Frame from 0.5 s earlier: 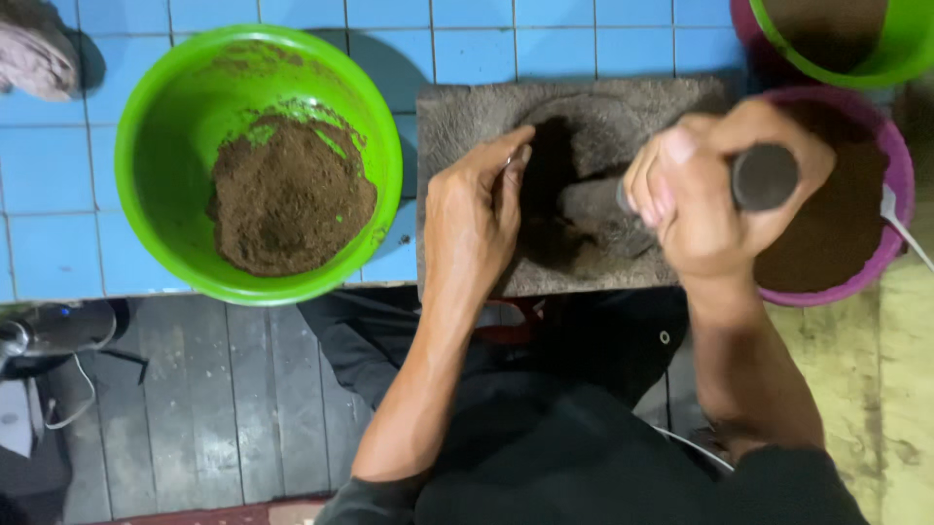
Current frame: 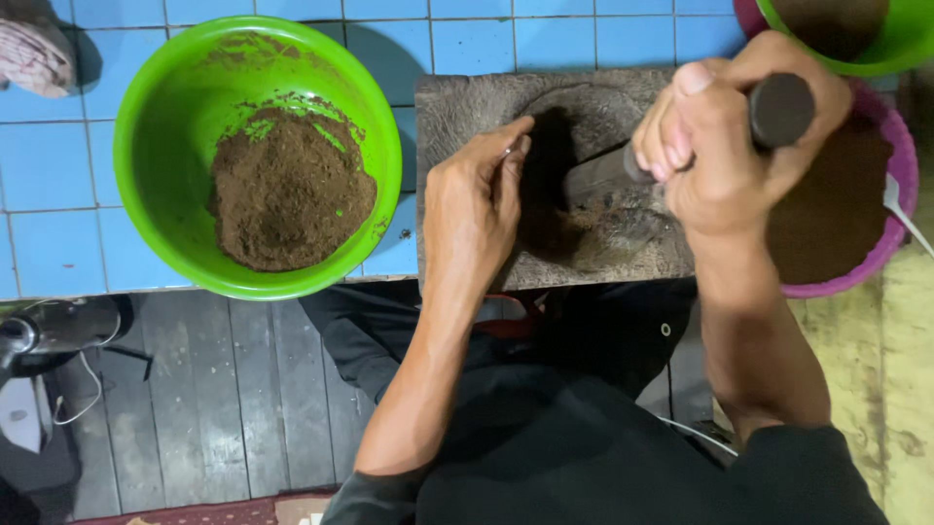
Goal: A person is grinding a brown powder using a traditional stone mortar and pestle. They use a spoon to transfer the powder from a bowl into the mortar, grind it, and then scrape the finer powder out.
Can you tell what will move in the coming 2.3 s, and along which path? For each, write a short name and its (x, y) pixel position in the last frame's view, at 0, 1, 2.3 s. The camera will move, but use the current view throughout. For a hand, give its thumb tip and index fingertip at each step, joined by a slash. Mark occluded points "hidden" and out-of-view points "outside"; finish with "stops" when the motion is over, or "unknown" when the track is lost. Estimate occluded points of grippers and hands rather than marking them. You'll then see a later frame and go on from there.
dark stone pestle: (674, 150) (700, 200) (724, 219)
right hand: (688, 78)/(689, 137) (868, 211)/(717, 226) (823, 235)/(772, 245)

